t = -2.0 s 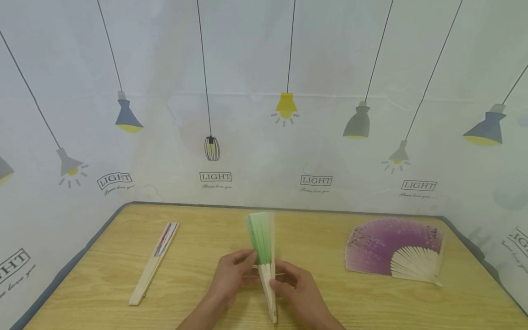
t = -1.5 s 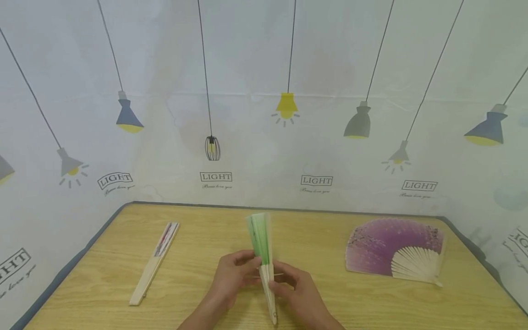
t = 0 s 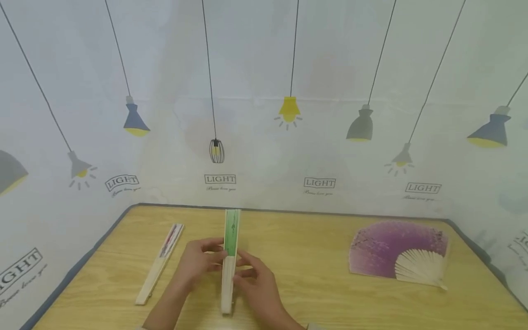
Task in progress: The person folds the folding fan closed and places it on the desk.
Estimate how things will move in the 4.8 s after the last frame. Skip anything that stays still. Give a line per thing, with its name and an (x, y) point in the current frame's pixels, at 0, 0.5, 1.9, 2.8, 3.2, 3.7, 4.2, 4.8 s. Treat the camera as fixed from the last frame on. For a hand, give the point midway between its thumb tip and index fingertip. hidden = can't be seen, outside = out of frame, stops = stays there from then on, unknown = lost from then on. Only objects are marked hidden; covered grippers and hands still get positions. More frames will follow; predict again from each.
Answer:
green folding fan: (229, 259) (206, 265) (193, 262) stops
left hand: (228, 242) (208, 248) (194, 251) (193, 243) (225, 232) (279, 240) (317, 254) (324, 262)
right hand: (238, 257) (216, 260) (202, 258) (211, 251) (261, 234) (332, 228) (394, 238) (451, 259)

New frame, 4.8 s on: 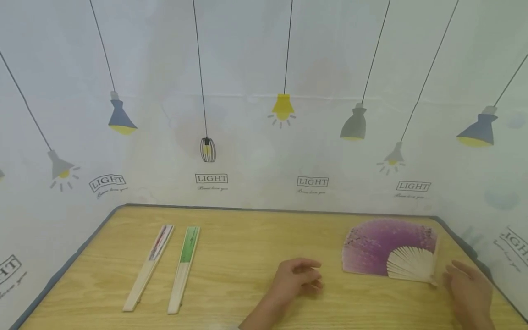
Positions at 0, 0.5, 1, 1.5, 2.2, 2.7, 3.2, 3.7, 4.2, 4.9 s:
purple folding fan: (392, 248) (389, 248) (385, 248) (391, 242) (357, 233) (324, 234) (316, 228) (306, 225) (302, 225) (300, 227)
left hand: (318, 262) (316, 263) (316, 263) (316, 263) (307, 254) (297, 248) (284, 243) (273, 240) (269, 241) (269, 239)
right hand: (441, 255) (433, 257) (424, 256) (405, 259) (371, 264) (338, 265) (334, 252) (327, 248) (324, 247) (320, 246)

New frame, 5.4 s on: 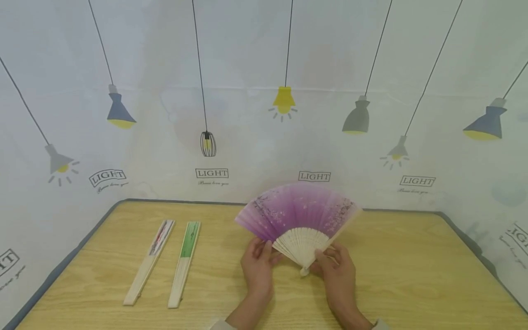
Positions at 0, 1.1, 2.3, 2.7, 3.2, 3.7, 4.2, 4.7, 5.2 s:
purple folding fan: (299, 225) (297, 230) (293, 234) (293, 236) (292, 238) (292, 240) stops
left hand: (270, 234) (273, 233) (274, 234) (275, 234) (277, 234) (278, 235) stops
right hand: (318, 242) (315, 242) (305, 244) (304, 244) (303, 245) (301, 246) stops

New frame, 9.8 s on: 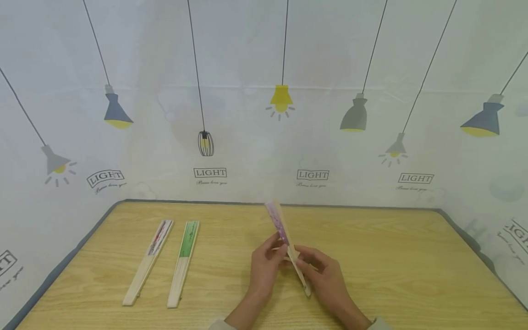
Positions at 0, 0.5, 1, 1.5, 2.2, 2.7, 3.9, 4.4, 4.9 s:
purple folding fan: (288, 247) (288, 246) (288, 248) (289, 247) (275, 246) (265, 252) (241, 254) (217, 257) (211, 259)
left hand: (284, 234) (284, 234) (283, 235) (283, 237) (271, 241) (262, 246) (233, 243) (209, 245) (204, 247)
right hand: (295, 250) (294, 252) (294, 252) (295, 248) (279, 249) (271, 248) (252, 249) (230, 250) (222, 256)

